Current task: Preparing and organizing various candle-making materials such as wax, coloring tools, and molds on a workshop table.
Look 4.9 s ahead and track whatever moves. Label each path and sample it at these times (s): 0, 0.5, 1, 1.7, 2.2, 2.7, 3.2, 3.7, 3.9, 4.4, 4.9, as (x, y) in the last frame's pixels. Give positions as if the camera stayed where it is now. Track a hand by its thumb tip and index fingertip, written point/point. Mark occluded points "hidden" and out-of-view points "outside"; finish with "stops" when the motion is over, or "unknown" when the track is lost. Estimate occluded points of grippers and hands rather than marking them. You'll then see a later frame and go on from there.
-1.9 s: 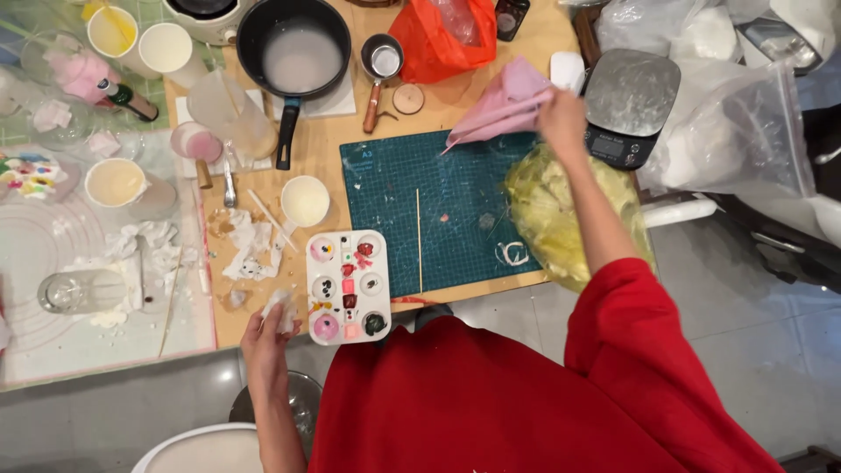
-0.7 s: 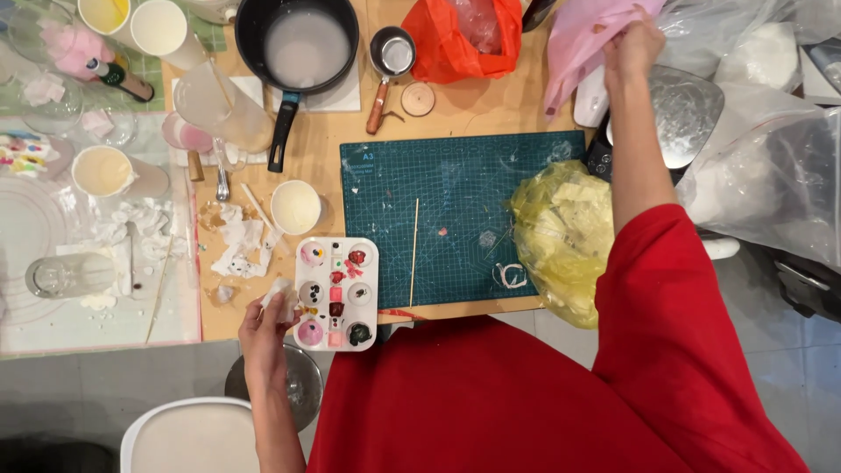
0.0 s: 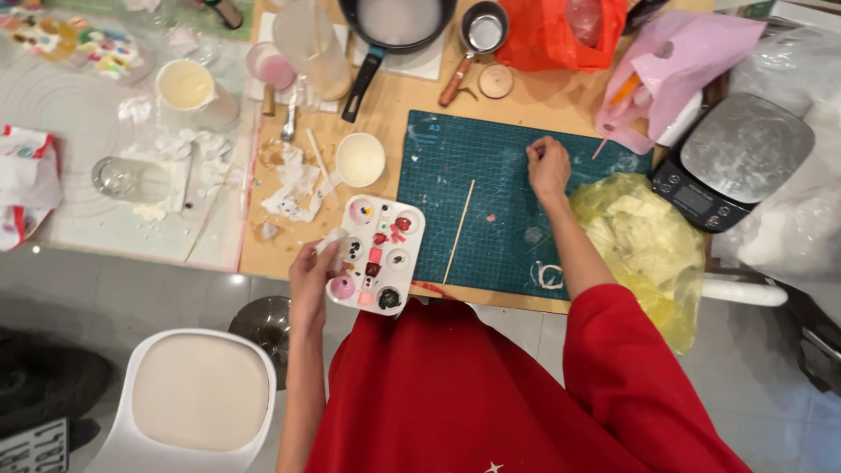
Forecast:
crumpled white tissue: (331, 246) (337, 243) (369, 257) (397, 270) (393, 281) (423, 296) (623, 341) (579, 336) (594, 332) (693, 203) (794, 284)
yellow plastic bag: (641, 252) (641, 252) (641, 252) (641, 252) (641, 252) (641, 252) (612, 252) (618, 258) (615, 255) (605, 250) (605, 208)
left hand: (331, 246)/(332, 239) (337, 245)/(338, 240) (350, 257)/(354, 263) (239, 232)/(238, 230) (305, 200)/(277, 161) (363, 192)/(324, 125) (395, 184)/(376, 140) (507, 272)/(542, 243) (529, 306)/(551, 296) (535, 262)/(548, 260) (534, 146)/(545, 131)
right hand: (525, 150)/(536, 147) (498, 212)/(513, 189) (357, 279)/(356, 244) (386, 276)/(396, 256) (385, 281)/(385, 275) (425, 295)/(422, 280) (614, 322)/(620, 320) (548, 326)/(555, 312) (568, 319)/(565, 301) (681, 199)/(678, 198) (759, 287)/(774, 256)

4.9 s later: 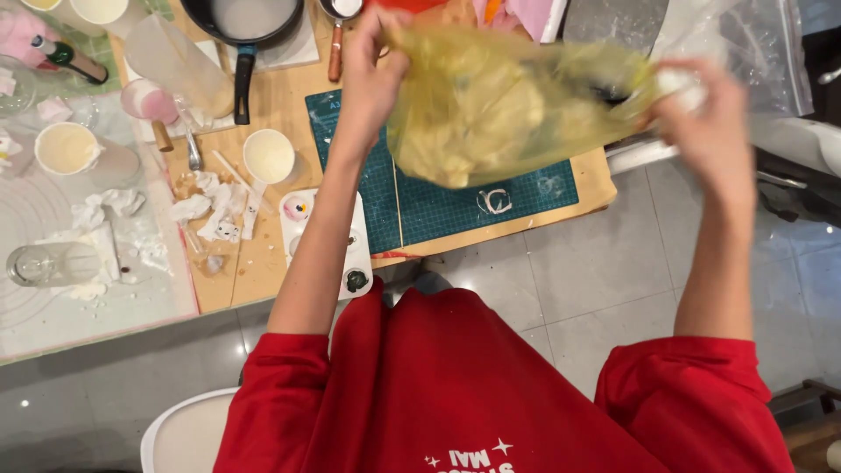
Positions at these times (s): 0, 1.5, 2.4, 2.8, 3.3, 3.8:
yellow plastic bag: (506, 105) (473, 142) (713, 126) (729, 202) (722, 200) (724, 194)
white paint palette: (328, 244) (328, 244) (447, 112) (595, 57) (591, 59) (630, 38)
black digital kitchen scale: (611, 24) (611, 24) (611, 24) (611, 24) (611, 24) (640, 54)
left hand: (406, 64)/(406, 45) (276, 245)/(270, 247) (401, 164)/(396, 171) (541, 87)/(534, 91) (559, 88)/(544, 71) (591, 72)/(571, 52)
right hand: (654, 107)/(654, 74) (584, 124)/(580, 128) (824, 199)/outside (828, 267)/outside (809, 280)/outside (797, 279)/(832, 259)

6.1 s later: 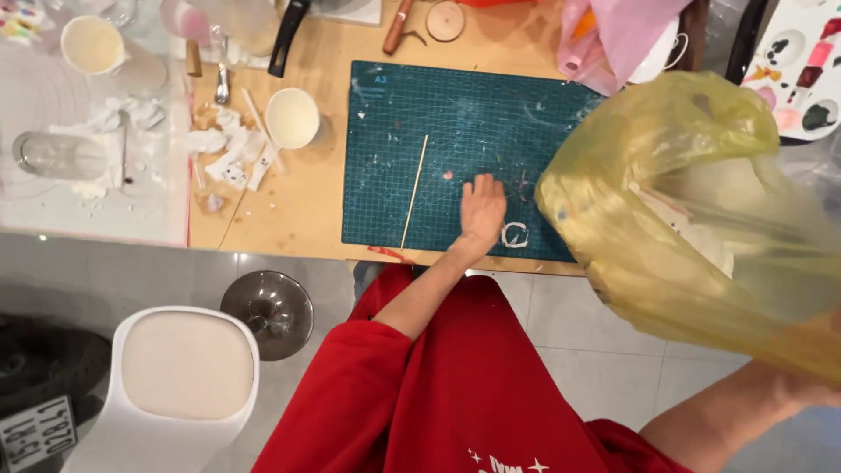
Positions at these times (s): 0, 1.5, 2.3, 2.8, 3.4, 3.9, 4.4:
yellow plastic bag: (683, 217) (600, 195) (323, 198) (268, 185) (292, 192) (289, 179) (265, 187)
thin wooden skewer: (414, 192) (410, 214) (15, 147) (405, 207) hidden hidden hidden
bunch of used tissues and sticks: (234, 148) (234, 148) (234, 148) (234, 148) (234, 148) (234, 148) (237, 128)
left hand: (490, 203)/(495, 190) (406, 219)/(398, 216) (171, 177)/(176, 160) (403, 210)/(417, 191) (342, 186)/(358, 177) (216, 117)/(199, 94) (301, 165)/(260, 95)
right hand: (815, 303)/(836, 310) (777, 288)/(768, 254) (383, 314)/(472, 187) (304, 258)/(385, 184) (328, 255)/(394, 185) (321, 297)/(415, 213) (280, 284)/(368, 205)

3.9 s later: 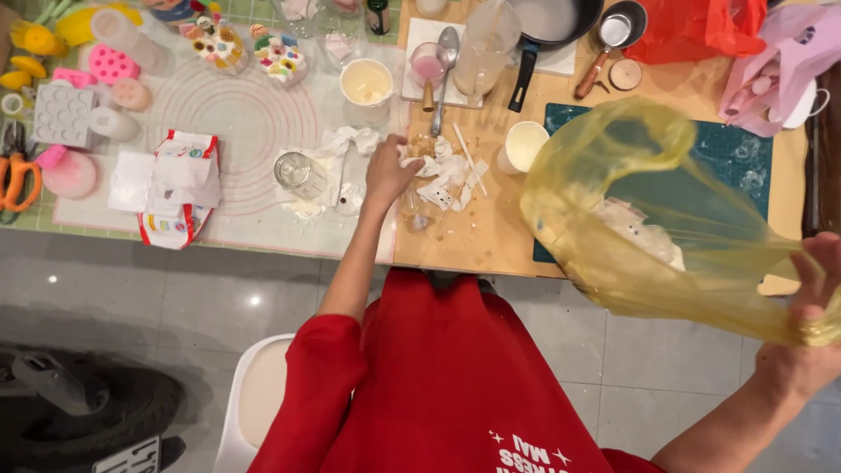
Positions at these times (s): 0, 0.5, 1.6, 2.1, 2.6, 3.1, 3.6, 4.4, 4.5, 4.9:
yellow plastic bag: (644, 217) (652, 222) (643, 224) (651, 225) (644, 220) (644, 221) (654, 216) (668, 235) (666, 234) (656, 245)
bunch of used tissues and sticks: (444, 175) (457, 173) (422, 178) (418, 196) (431, 171) (421, 154) (416, 158) (639, 139) (672, 152) (656, 266)
left hand: (427, 162)/(411, 142) (481, 210)/(456, 147) (419, 164)/(406, 145) (414, 198)/(405, 165) (427, 189)/(421, 153) (416, 177)/(420, 147) (414, 178)/(409, 152) (650, 167)/(644, 138) (675, 172)/(674, 142) (631, 268)/(658, 263)
right hand: (798, 308)/(831, 245) (761, 297)/(808, 236) (754, 299)/(788, 236) (759, 300)/(791, 238) (748, 295)/(775, 242) (758, 295)/(776, 239) (744, 293)/(770, 230) (760, 316)/(794, 251) (760, 315)/(792, 249) (748, 300)/(793, 239)

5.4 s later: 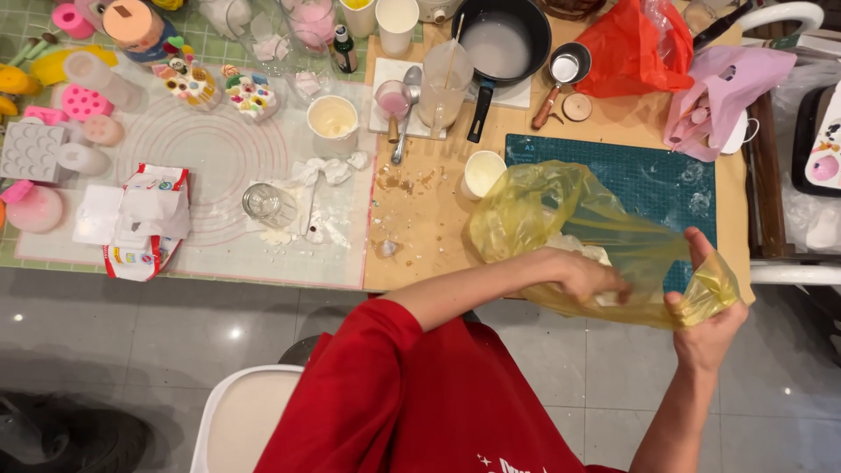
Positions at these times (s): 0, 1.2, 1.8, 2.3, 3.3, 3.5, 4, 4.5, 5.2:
yellow plastic bag: (585, 243) (594, 235) (598, 234) (644, 237) (682, 232) (682, 236) (685, 238) (682, 243) (667, 243)
paper cup of yellowish wax: (332, 118) (327, 123) (368, 143) (425, 160) (547, 109) stops
black saucepan: (502, 41) (502, 41) (502, 41) (502, 41) (502, 41) (502, 41) (503, 39) (504, 38) outside
left hand: (581, 295)/(609, 295) (351, 150)/(282, 112) (382, 161)/(345, 118) (447, 184)/(415, 141) (528, 157)/(503, 131) (507, 129)/(512, 115) (488, 113)/(470, 109) (490, 79)/(474, 84) (420, 17)/(403, 24)
right hand: (666, 291)/(703, 238) (711, 277)/(742, 244) (727, 279)/(762, 252) (770, 281)/(821, 262) (814, 295)/(838, 270) (816, 293)/(836, 270) (818, 293)/outside (812, 293)/(836, 267) (797, 290)/(823, 272)

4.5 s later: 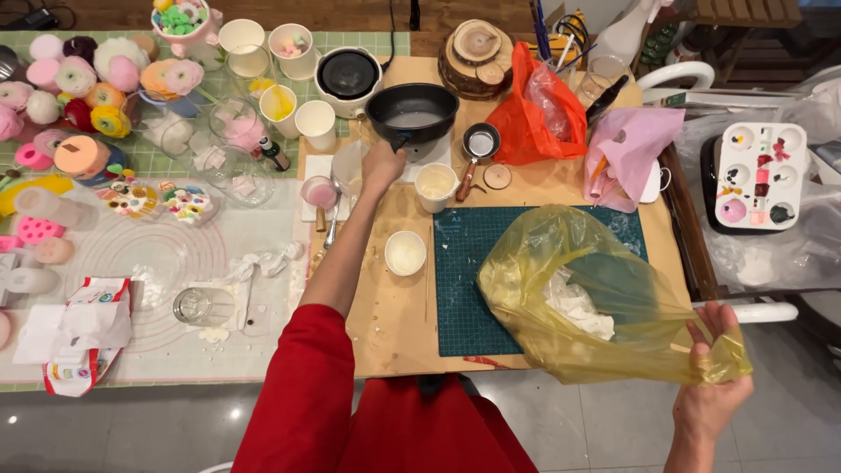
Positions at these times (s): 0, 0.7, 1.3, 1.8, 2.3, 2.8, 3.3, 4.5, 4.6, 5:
yellow plastic bag: (581, 296) (576, 293) (573, 294) (578, 281) (587, 279) (593, 274) (592, 273) (586, 276) (586, 277) (576, 274)
paper cup of yellowish wax: (435, 183) (435, 183) (435, 183) (435, 183) (435, 183) (435, 183) (435, 183) (418, 79) (417, 76) (404, 75)
paper cup of white wax: (405, 254) (405, 254) (405, 254) (405, 254) (421, 236) (439, 87) (443, 95) (448, 91) stops
black saucepan: (413, 113) (349, 53) stops
left hand: (402, 151)/(390, 156) (330, 106)/(317, 113) (337, 125)/(321, 123) (410, 267)/(387, 226) (432, 252)/(391, 191) (450, 103)/(425, 47) (460, 126)/(429, 74) (436, 103)/(404, 67) (437, 109)/(409, 74) (381, 209)/(351, 200)
right hand: (698, 340)/(726, 307) (694, 335)/(721, 311) (681, 321)/(714, 298) (688, 314)/(729, 286) (703, 302)/(728, 272) (704, 293)/(729, 263) (707, 287)/(727, 263) (713, 295)/(729, 268) (709, 292)/(726, 265) (691, 277)/(709, 250)

